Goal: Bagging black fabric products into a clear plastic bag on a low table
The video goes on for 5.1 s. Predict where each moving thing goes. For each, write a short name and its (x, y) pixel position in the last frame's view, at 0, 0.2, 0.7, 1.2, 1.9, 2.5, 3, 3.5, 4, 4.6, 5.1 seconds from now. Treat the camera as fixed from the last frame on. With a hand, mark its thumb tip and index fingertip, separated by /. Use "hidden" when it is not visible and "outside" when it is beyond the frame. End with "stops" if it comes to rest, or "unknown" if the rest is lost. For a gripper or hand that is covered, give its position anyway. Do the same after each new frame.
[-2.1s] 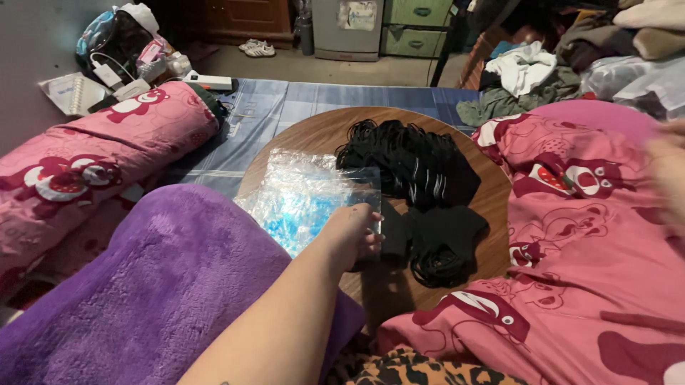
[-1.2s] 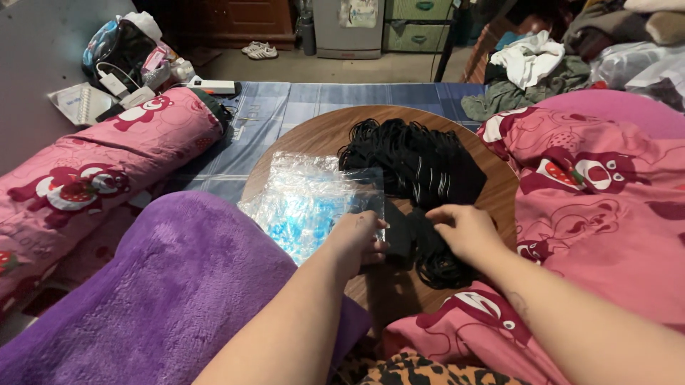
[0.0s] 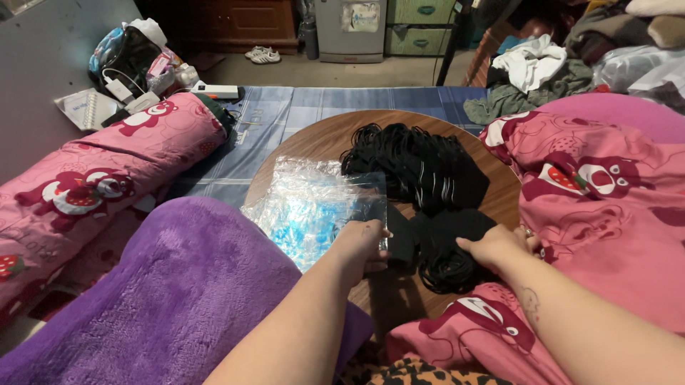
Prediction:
black fabric face mask (growing into a stack): (449, 230) (450, 231) (454, 228) (448, 202) (418, 224) (380, 192) (355, 198) (356, 198) (350, 194) (408, 222) (445, 228)
black fabric face mask: (400, 234) (400, 234) (400, 234) (400, 234) (400, 234) (400, 234) (400, 234) (399, 230) (434, 177) (427, 210) (438, 225)
left hand: (383, 230)/(389, 238) (382, 229)/(388, 236) (381, 229)/(386, 237) (382, 213)/(389, 228) (424, 209)/(422, 236) (365, 182)/(375, 203) (330, 186)/(348, 203) (335, 185)/(353, 204) (331, 185)/(350, 203) (407, 191)/(405, 220) (429, 194)/(433, 225)
right hand: (451, 242)/(503, 233) (459, 240)/(505, 227) (473, 221)/(485, 223) (474, 173)/(474, 181) (422, 199)/(420, 207) (437, 192)/(439, 194) (414, 249)/(422, 251) (400, 251)/(406, 260) (467, 167)/(472, 168) (443, 167)/(444, 160) (435, 174)/(441, 176)

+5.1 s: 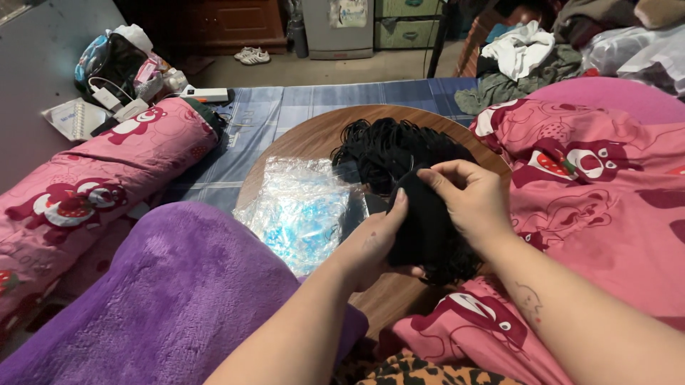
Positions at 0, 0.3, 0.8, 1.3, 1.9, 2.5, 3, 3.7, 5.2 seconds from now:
black fabric face mask (growing into a stack): (417, 222) (419, 222) (417, 218) (398, 204) (362, 182) (368, 193) (367, 193) (379, 198) (405, 209)
black fabric face mask: hidden hidden hidden hidden (440, 223) (449, 223) (478, 156) (406, 187) (409, 209)
left hand: (413, 188)/(421, 219) (418, 195)/(426, 222) (417, 194)/(427, 220) (394, 190)/(401, 217) (344, 177)/(361, 195) (358, 182)/(369, 203) (354, 186)/(369, 198) (379, 176)/(394, 205) (408, 196)/(408, 224)
right hand: (420, 167)/(426, 169) (419, 168)/(428, 168) (415, 174)/(422, 166) (408, 189)/(413, 176) (451, 207)/(481, 199) (455, 236)/(489, 231) (486, 159)/(494, 156) (427, 168)/(435, 156) (404, 181)/(409, 163)

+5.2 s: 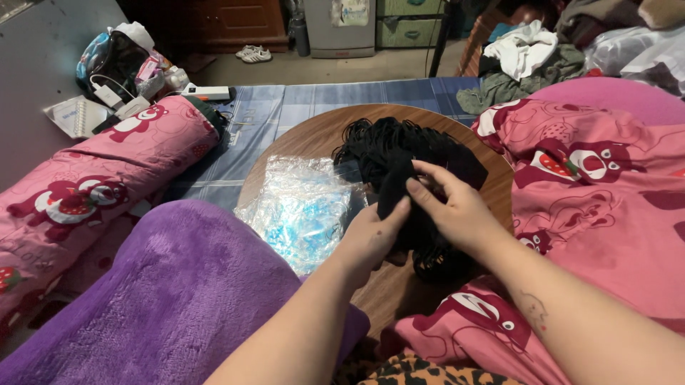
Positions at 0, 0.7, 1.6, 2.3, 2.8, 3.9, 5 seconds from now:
black fabric face mask (growing into a stack): (407, 209) (413, 222) (402, 207) (372, 192) (384, 199) (381, 196) (405, 204)
black fabric face mask: hidden hidden hidden (446, 223) (451, 219) (412, 193) (408, 202)
left hand: (410, 195)/(410, 223) (423, 217)/(422, 235) (396, 184)/(400, 217) (358, 177)/(368, 202) (376, 183)/(385, 207) (385, 185)/(395, 214) (369, 166)/(398, 203)
right hand: (406, 180)/(411, 162) (398, 188)/(394, 184) (404, 205)/(414, 208) (446, 212)/(494, 212) (458, 219)/(486, 211) (427, 189)/(428, 164) (413, 202)/(414, 176)

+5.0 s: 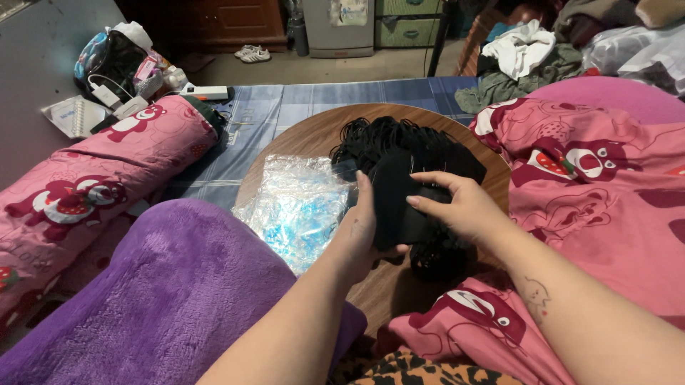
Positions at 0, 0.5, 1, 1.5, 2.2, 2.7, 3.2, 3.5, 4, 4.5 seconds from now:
black fabric face mask (growing into a stack): (401, 203) (397, 206) (410, 221) (414, 229) (414, 222) (370, 187) (350, 184) stops
left hand: (365, 165)/(395, 202) (392, 190)/(398, 218) (422, 219)/(416, 235) (416, 217)/(410, 248) (415, 210)/(407, 239) (347, 173)/(365, 199) (325, 169)/(350, 193) (332, 171)/(357, 197) stops
right hand: (409, 201)/(411, 175) (405, 207)/(406, 184) (391, 191)/(395, 174) (403, 191)/(399, 200) (418, 183)/(414, 204) (408, 210)/(419, 222) (396, 242)/(404, 235) (385, 251)/(408, 247) (403, 256)/(401, 259) (407, 239)/(411, 246)

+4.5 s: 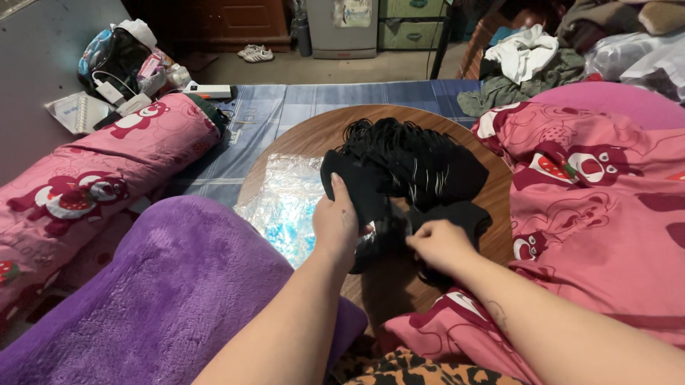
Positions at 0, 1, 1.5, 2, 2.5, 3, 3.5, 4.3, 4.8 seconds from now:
black fabric face mask (growing into a stack): (355, 187) (354, 189) (354, 188) (322, 189) (359, 190) (390, 202) (411, 214) (413, 214) (408, 218)
black fabric face mask: (396, 229) (394, 228) (394, 226) (411, 163) (454, 182) (423, 208) (419, 209) (416, 214) hidden
left hand: (333, 173)/(358, 198) (331, 174)/(356, 199) (330, 172)/(357, 198) (296, 183)/(321, 201) (336, 178)/(352, 203) (392, 186)/(406, 218) (388, 180)/(416, 213) (421, 196)/(423, 225) (428, 205)/(417, 234)
right hand: (409, 240)/(412, 247) (402, 242)/(412, 235) (393, 251)/(396, 245) (431, 175)/(440, 170) (482, 147)/(479, 158) (428, 167)/(432, 178) (424, 171)/(430, 182) (420, 173)/(426, 184) (411, 184)/(412, 171)

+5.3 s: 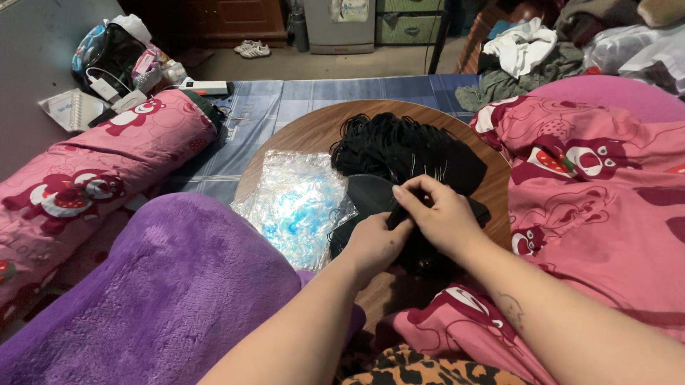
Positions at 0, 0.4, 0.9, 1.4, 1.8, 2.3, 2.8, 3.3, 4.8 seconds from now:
black fabric face mask (growing into a stack): (407, 219) (409, 223) (408, 215) (370, 186) (363, 188) (370, 190) (375, 195) (376, 196) (381, 197)
left hand: (421, 223)/(416, 236) (419, 217)/(409, 233) (414, 208)/(409, 227) (344, 164)/(357, 194) (341, 172)/(352, 197) (352, 172)/(360, 198) (359, 174)/(368, 204) (361, 179)/(368, 205) (370, 176)/(373, 203)
right hand: (398, 190)/(396, 188) (407, 182)/(400, 184) (417, 171)/(410, 181) (412, 189)/(421, 208) (427, 177)/(436, 188) (443, 217)/(482, 202) (453, 207)/(489, 195) (459, 206)/(495, 194) (467, 193)/(508, 179)

